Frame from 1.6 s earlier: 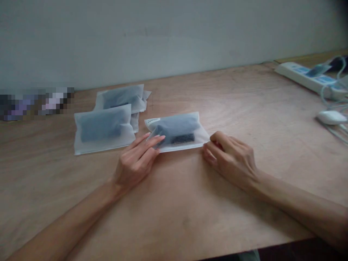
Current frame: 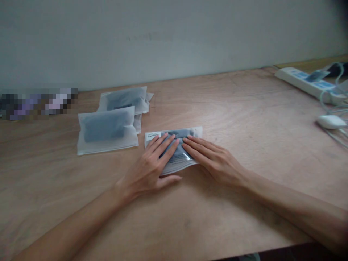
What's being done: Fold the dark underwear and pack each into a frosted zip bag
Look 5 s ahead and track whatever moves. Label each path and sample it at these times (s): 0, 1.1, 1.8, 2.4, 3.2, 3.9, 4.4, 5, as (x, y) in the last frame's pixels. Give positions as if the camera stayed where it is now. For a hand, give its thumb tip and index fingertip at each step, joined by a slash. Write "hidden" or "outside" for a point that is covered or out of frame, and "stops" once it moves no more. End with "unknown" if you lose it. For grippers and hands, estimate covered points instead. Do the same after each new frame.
frosted zip bag with printed label and dark garment: (174, 149) (116, 110) (101, 130) stops
plain frosted zip bag: (107, 130) (107, 130) (107, 130) (107, 130) (104, 144) (136, 158) (149, 154) (162, 163)
navy blue underwear: (106, 127) (106, 127) (106, 127) (106, 127) (104, 141) (134, 154) (147, 150) (160, 158)
left hand: (181, 177)/(180, 142) (116, 125)/(115, 105) (168, 181)/(180, 159) (169, 181)/(180, 159) (158, 161)/(159, 141) (167, 206)/(187, 193) (156, 155)/(154, 133) (158, 166)/(164, 138)
right hand: (196, 160)/(182, 146) (194, 161)/(184, 146) (192, 162)/(183, 146) (193, 162)/(184, 146) (193, 162)/(183, 146) (191, 166)/(178, 154) (188, 179)/(174, 163) (191, 182)/(177, 171)

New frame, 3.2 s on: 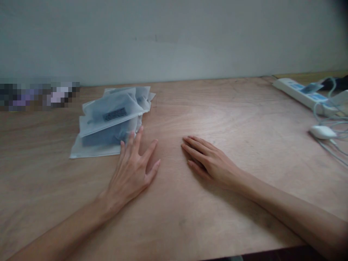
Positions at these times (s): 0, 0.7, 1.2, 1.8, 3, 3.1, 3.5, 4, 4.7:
plain frosted zip bag: (104, 139) (136, 155) (149, 151) (161, 161) (193, 155) (193, 155) (193, 153) (185, 144) (184, 138)
navy blue underwear: (104, 136) (135, 150) (147, 148) (160, 157) (190, 152) (190, 152) (191, 150) (185, 141) (184, 135)
left hand: (157, 159)/(159, 140) (164, 204)/(184, 192) (155, 153)/(154, 131) (156, 165)/(164, 137) (169, 188)/(172, 189) (169, 189)/(172, 191) (171, 188)/(173, 191) (155, 163)/(157, 165) (156, 157)/(156, 159)
right hand: (191, 162)/(182, 146) (189, 166)/(177, 153) (185, 179)/(172, 162) (188, 182)/(175, 170) (188, 200)/(177, 193) (187, 201)/(176, 193) (186, 199)/(178, 193) (194, 166)/(191, 166) (196, 157)/(194, 160)

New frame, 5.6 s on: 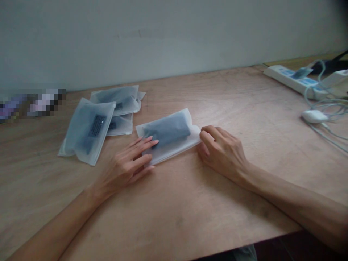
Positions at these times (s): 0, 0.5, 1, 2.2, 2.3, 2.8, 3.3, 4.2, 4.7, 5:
plain frosted zip bag: (167, 136) (169, 135) (169, 134) (175, 142) (176, 142) (174, 142) (172, 127) (166, 115) stops
navy blue underwear: (166, 131) (167, 131) (166, 130) (172, 141) (172, 141) (178, 183) (176, 158) (179, 165) (187, 156) (187, 154)
left hand: (152, 166)/(149, 164) (149, 160)/(152, 162) (145, 158)/(148, 158) (157, 168)/(160, 153) (157, 167)/(161, 146) (158, 172)/(162, 144) (151, 160)/(155, 152) (149, 153)/(148, 132) (159, 196)/(170, 172) (160, 195)/(172, 172)
right hand: (205, 142)/(201, 141) (187, 173)/(175, 164) (187, 170)/(172, 160) (181, 167)/(181, 157) (181, 167)/(181, 159) (187, 195)/(192, 192) (190, 159)/(181, 156) (192, 171)/(177, 164) (204, 134)/(197, 126) (187, 162)/(184, 157)

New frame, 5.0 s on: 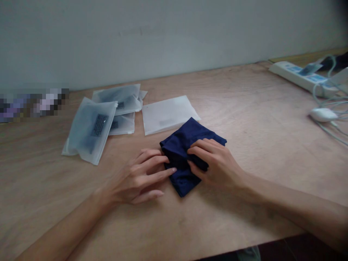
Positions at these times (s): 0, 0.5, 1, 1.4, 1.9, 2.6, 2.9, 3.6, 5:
navy blue underwear: (189, 154) (177, 154) (170, 153) (169, 148) (179, 181) (181, 175) stops
left hand: (162, 195)/(175, 172) (143, 158)/(141, 162) (135, 144)/(134, 139) (124, 140)/(123, 138) unknown
right hand: (189, 162)/(187, 156) (212, 131)/(213, 122) (212, 123)/(211, 116) (217, 115)/(211, 108) (241, 146)/(229, 165) (190, 171)/(181, 147) (192, 181)/(179, 145) (195, 173)/(184, 140) (196, 173)/(185, 139)

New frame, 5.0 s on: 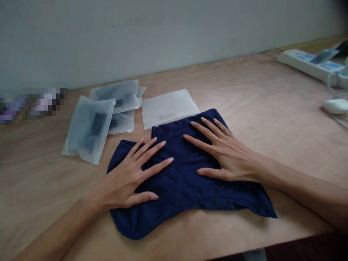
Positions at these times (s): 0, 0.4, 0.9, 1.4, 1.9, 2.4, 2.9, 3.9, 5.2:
navy blue underwear: (183, 173) (180, 172) (182, 174) (188, 166) (176, 151) (177, 145) (182, 145) (180, 146) (203, 153)
left hand: (159, 196)/(169, 163) (156, 249)/(139, 217) (138, 213)/(131, 212) unknown
right hand: (199, 172)/(187, 137) (217, 211)/(221, 200) (223, 196)/(212, 194) (232, 134)/(217, 144) (225, 132)/(209, 115) (228, 125)/(221, 115) (219, 130)/(206, 120) (199, 146)/(195, 125) (228, 116)/(211, 120)

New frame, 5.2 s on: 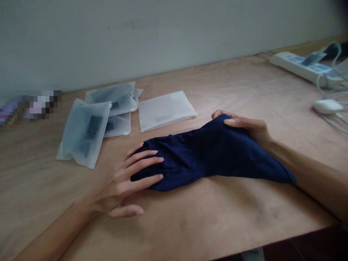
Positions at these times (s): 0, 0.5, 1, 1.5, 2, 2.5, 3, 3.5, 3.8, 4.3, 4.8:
navy blue underwear: (199, 154) (189, 169) (179, 169) (178, 167) (177, 164) (181, 161) (178, 162) (172, 170) (173, 170) (179, 152) (178, 160)
left hand: (145, 212)/(165, 177) (155, 227)/(174, 184) (155, 202)/(168, 175) (156, 200)/(167, 178) (154, 194)/(165, 174) (156, 200)/(168, 177) (153, 179)/(162, 177) (157, 180)/(167, 163) (156, 180)/(165, 160) (151, 180)/(163, 165) (151, 148)/(154, 131)
right hand: (223, 118)/(207, 121) (213, 147)/(190, 124) (204, 170)/(183, 156) (201, 177)/(183, 173) (199, 157)/(189, 153) (199, 151)/(191, 131) (201, 166)/(197, 145) (195, 199)/(177, 194) (192, 205)/(184, 188) (199, 162)/(183, 155) (192, 175)/(184, 164)

